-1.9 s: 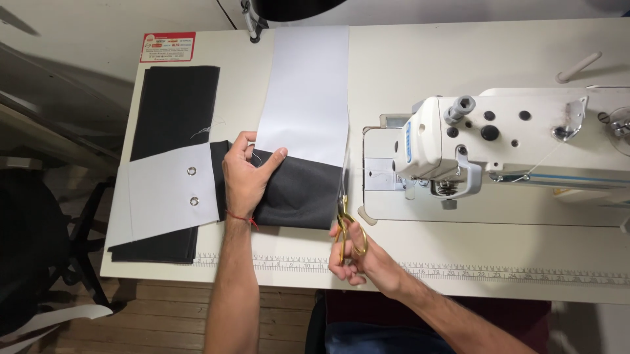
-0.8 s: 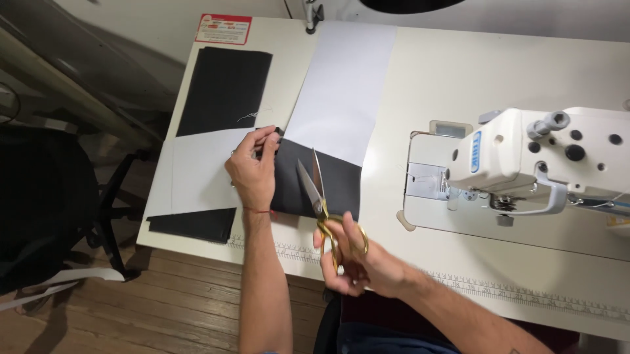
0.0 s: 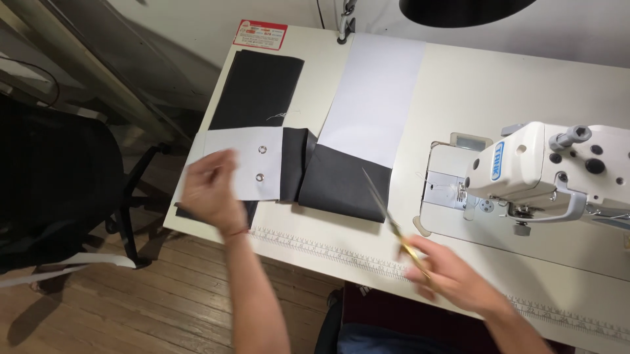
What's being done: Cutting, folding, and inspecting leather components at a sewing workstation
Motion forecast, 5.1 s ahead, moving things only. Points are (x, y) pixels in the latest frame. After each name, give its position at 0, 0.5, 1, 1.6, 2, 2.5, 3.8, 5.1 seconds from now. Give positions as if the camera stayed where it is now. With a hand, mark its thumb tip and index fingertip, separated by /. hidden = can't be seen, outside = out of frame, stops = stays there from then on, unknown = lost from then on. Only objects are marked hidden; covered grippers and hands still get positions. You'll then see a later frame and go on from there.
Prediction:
gold-handled scissors: (404, 244) (559, 263) (564, 300) hidden hidden hidden hidden hidden
sewn black-and-white leather strip: (335, 177) (335, 177) (319, 177) outside outside outside outside outside
left hand: (233, 150)/(220, 151) (248, 171)/(240, 147) (261, 173)/(256, 135) outside outside outside outside outside
right hand: (401, 272)/(395, 266) (570, 294)/(573, 260) (356, 241)/(319, 195) outside outside outside outside outside

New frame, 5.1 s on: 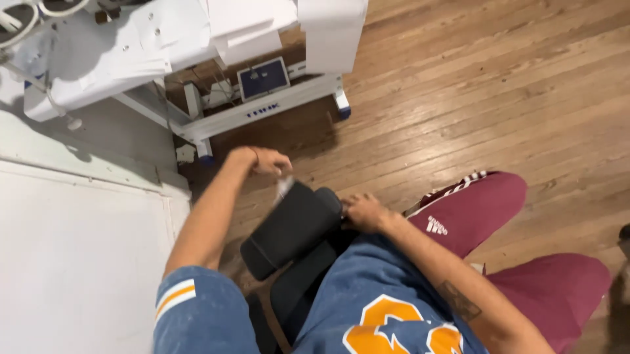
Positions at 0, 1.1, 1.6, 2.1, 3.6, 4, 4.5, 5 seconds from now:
white panel with two eyelets: hidden outside outside outside (600, 94) outside outside outside
left hand: (281, 176)/(290, 171) outside (330, 9)/outside outside (622, 8)/(625, 6) outside outside outside
right hand: (344, 224)/(344, 215) (389, 140)/(381, 124) (361, 103)/(353, 87) (366, 105)/(360, 91) (573, 149)/(589, 132) outside outside outside

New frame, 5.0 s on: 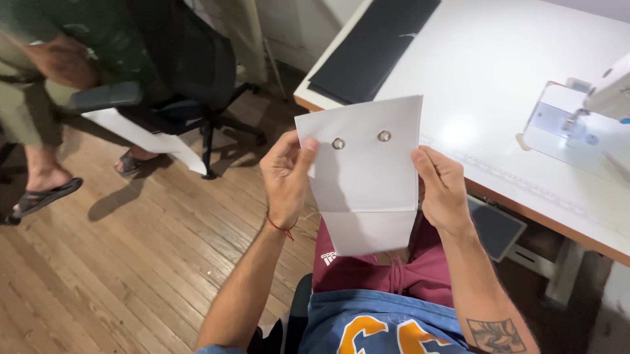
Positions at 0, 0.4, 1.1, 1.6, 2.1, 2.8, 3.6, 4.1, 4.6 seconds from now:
white panel with two eyelets: (364, 177) (390, 107) (393, 117) (348, 206) (311, 145) (300, 77) (403, 84) (408, 93) (401, 116)
black leather panel: (374, 49) (374, 49) (374, 49) (374, 49) (374, 53) (412, 191) (394, 141) (395, 156) (390, 167)
left hand: (319, 136)/(320, 128) (372, 108)/(350, 95) (358, 52)/(372, 50) (341, 211)/(351, 214) (275, 121)/(285, 121) (255, 98)/(262, 80) (343, 113)/(339, 112) (338, 115)/(342, 122) (336, 123)/(336, 120)
right hand: (425, 159)/(410, 169) (477, 136)/(443, 126) (424, 186)/(417, 182) (376, 114)/(378, 98) (363, 118)/(360, 113) (435, 144)/(450, 118) (440, 101)/(465, 70) (459, 110)/(471, 106) (451, 139)/(461, 133)

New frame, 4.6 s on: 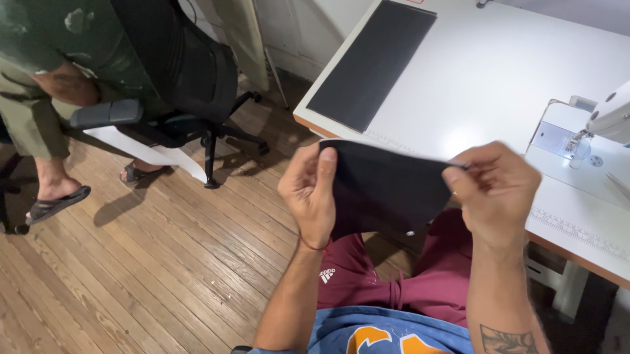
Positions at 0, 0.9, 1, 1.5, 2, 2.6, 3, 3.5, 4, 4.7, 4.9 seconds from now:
white panel with two eyelets: (394, 150) (407, 109) (457, 110) (406, 111) (400, 111) (407, 111) (412, 107) (426, 93) stops
black leather panel: (386, 192) (562, 141) (563, 129) (580, 134) (568, 127) (594, 115) (602, 114) (616, 107) outside stops
left hand: (330, 153)/(329, 148) (562, 181)/(557, 173) (560, 175)/(555, 167) (556, 169)/(563, 157) (549, 143)/(564, 125) (545, 213)/(572, 175) (536, 230)/(573, 180) (534, 217)/(575, 175) (535, 206)/(560, 178) (533, 217)/(561, 177) (535, 216)/(563, 177)
right hand: (448, 167)/(457, 162) (535, 239)/(536, 244) (542, 237)/(542, 246) (547, 238)/(550, 250) (544, 230)/(547, 240) (547, 230)/(550, 240) (552, 229)/(554, 239) (554, 221)/(553, 229) (552, 223)/(570, 208) (562, 229)/(571, 206) (558, 228)/(559, 211)

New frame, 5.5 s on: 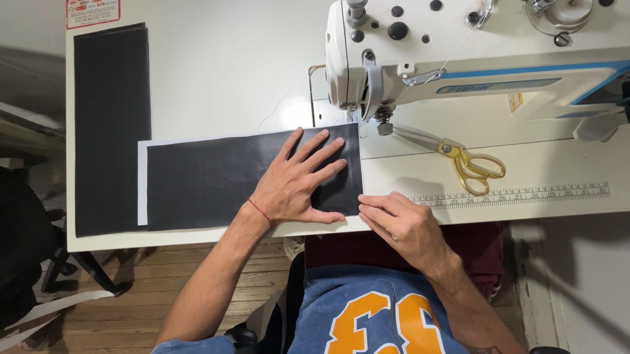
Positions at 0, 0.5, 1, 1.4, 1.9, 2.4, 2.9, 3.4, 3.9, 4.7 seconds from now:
left hand: (348, 219)/(346, 163) (344, 211)/(344, 155) (346, 204)/(344, 145) (341, 155)/(327, 104) (342, 147)/(323, 96) (351, 178)/(345, 125) (353, 185)/(346, 126) (353, 186)/(346, 125) (345, 213)/(347, 126) (342, 204)/(347, 129)
right hand: (363, 213)/(359, 212) (362, 201)/(358, 201) stops

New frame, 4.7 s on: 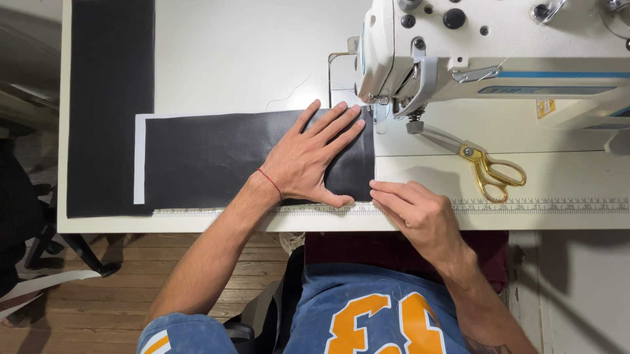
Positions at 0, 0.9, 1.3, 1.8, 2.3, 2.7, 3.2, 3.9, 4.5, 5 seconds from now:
white panel with two eyelets: (140, 158) (139, 159) (138, 157) (137, 161) (134, 166) (131, 168) (129, 166) (130, 163) stops
left hand: (353, 203)/(364, 124) (352, 201)/(366, 123) (352, 201)/(365, 122) (361, 184)/(365, 121) stops
right hand: (376, 197)/(371, 197) (374, 196)/(369, 195) (374, 195)/(369, 195) (374, 198)/(368, 197) (379, 202)/(369, 198) (376, 206)/(370, 205) (375, 204)/(368, 203) (574, 148)/(608, 125) (566, 156)/(583, 134) (552, 157)/(573, 133)

